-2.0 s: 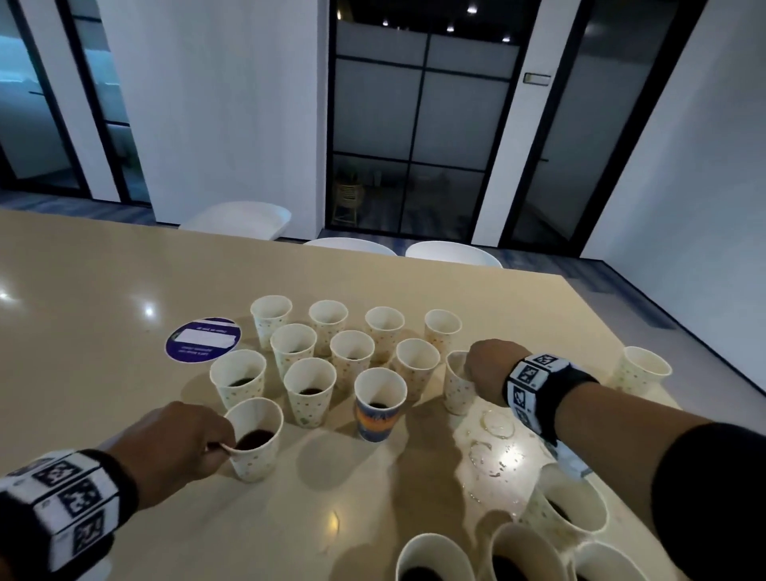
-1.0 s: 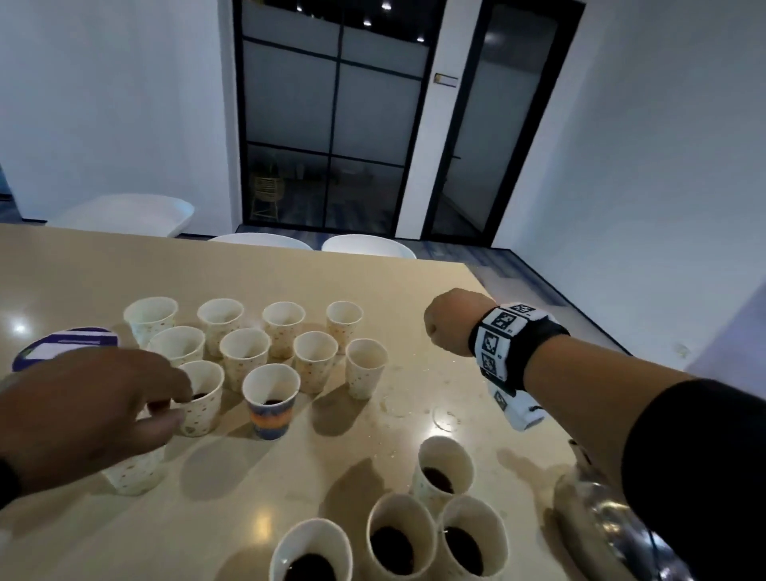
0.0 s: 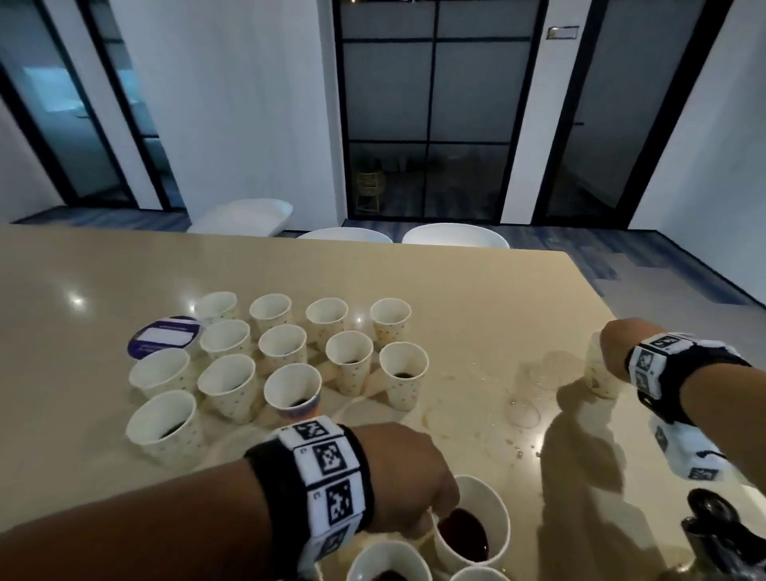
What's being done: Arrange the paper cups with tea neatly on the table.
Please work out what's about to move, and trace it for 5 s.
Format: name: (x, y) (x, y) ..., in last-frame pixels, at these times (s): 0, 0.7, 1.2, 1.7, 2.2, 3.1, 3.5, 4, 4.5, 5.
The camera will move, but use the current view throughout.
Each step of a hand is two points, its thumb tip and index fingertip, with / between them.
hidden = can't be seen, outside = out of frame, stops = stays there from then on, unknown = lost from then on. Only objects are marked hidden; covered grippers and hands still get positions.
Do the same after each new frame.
dotted white paper cup: (602, 365) (404, 381) (331, 419) (354, 423) stops
dotted white paper cup: (470, 525) (294, 435) (214, 463) (227, 463) (233, 460) (206, 462) stops
dotted white paper cup: (389, 565) (389, 565) (389, 565) (389, 565) (389, 565) (342, 549) (325, 562) (330, 471) (321, 466) (303, 482)
dotted white paper cup: (479, 575) (479, 575) (479, 575) (479, 575) (479, 575) (436, 538) (435, 536) (432, 495) (431, 486) (432, 485)
left hand: (424, 519)/(443, 508) (253, 441)/(270, 435) (181, 470)/(200, 460) (194, 471)/(213, 458) (195, 470)/(215, 454) outside outside (275, 467)/(267, 478) (273, 456)/(270, 456) (257, 458)/(235, 489)
right hand: (608, 363)/(611, 355) (422, 381)/(426, 387) (350, 426)/(364, 436) (373, 432)/(384, 438) (365, 427)/(372, 432) (377, 564)/(398, 549) (386, 544)/(404, 541) (409, 481)/(423, 485) (418, 466)/(429, 470) (415, 471)/(427, 476)

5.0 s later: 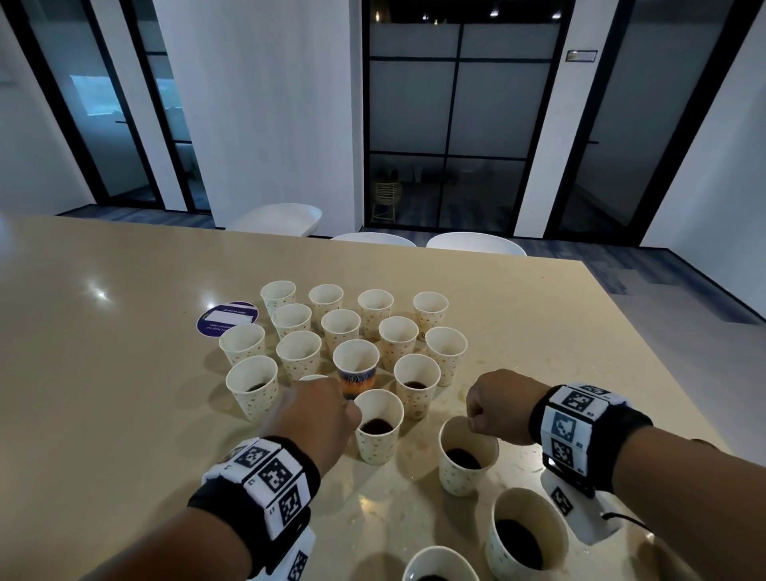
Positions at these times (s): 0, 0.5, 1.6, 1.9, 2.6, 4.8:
dotted white paper cup: (466, 455) (427, 478) (378, 492) (334, 490) (250, 462) (175, 417)
dotted white paper cup: (525, 534) (525, 534) (501, 544) (487, 496) (477, 413) (454, 433)
dotted white paper cup: (439, 567) (439, 567) (439, 567) (439, 567) (439, 567) outside
left hand: (349, 398)/(338, 417) (408, 466)/(393, 482) (344, 475)/(344, 486) (302, 470)/(294, 486) (213, 456)/(211, 467) outside
right hand: (468, 420)/(476, 427) (436, 444)/(448, 454) (504, 550)/(526, 559) (502, 495)/(508, 507) (476, 410)/(481, 417) (444, 442)/(450, 429)

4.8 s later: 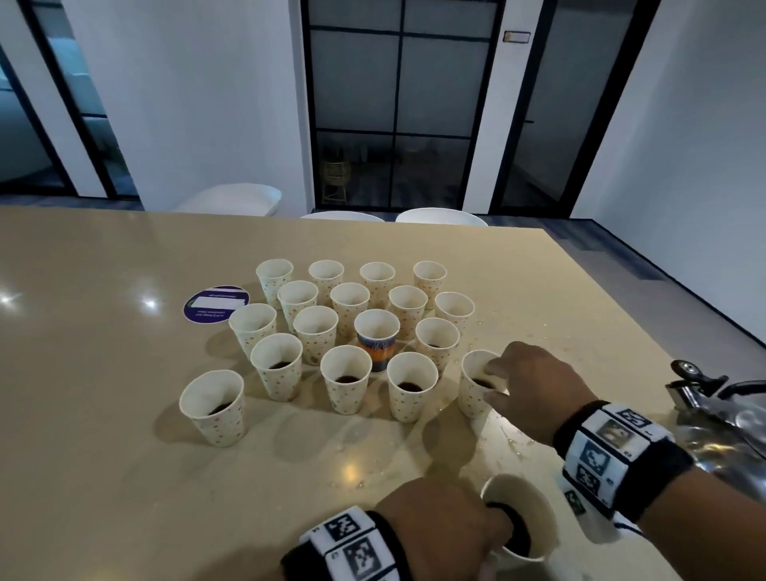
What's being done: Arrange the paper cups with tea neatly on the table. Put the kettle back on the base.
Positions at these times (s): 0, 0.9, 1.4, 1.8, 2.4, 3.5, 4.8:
dotted white paper cup: (518, 519) (288, 435) (280, 431) (307, 431) (353, 430) hidden hidden
stainless steel kettle: (730, 446) (730, 446) (730, 446) (730, 446) (730, 446) outside (714, 490)
left hand: (476, 543)/(479, 528) (278, 440)/(282, 440) (263, 435)/(281, 426) (325, 421)/(320, 420) (634, 460)/(612, 428) outside outside/(732, 426)
right hand: (486, 388)/(485, 378) (323, 424)/(317, 414) (314, 427)/(305, 420) (356, 430)/(351, 407) (661, 430)/(642, 410) outside outside

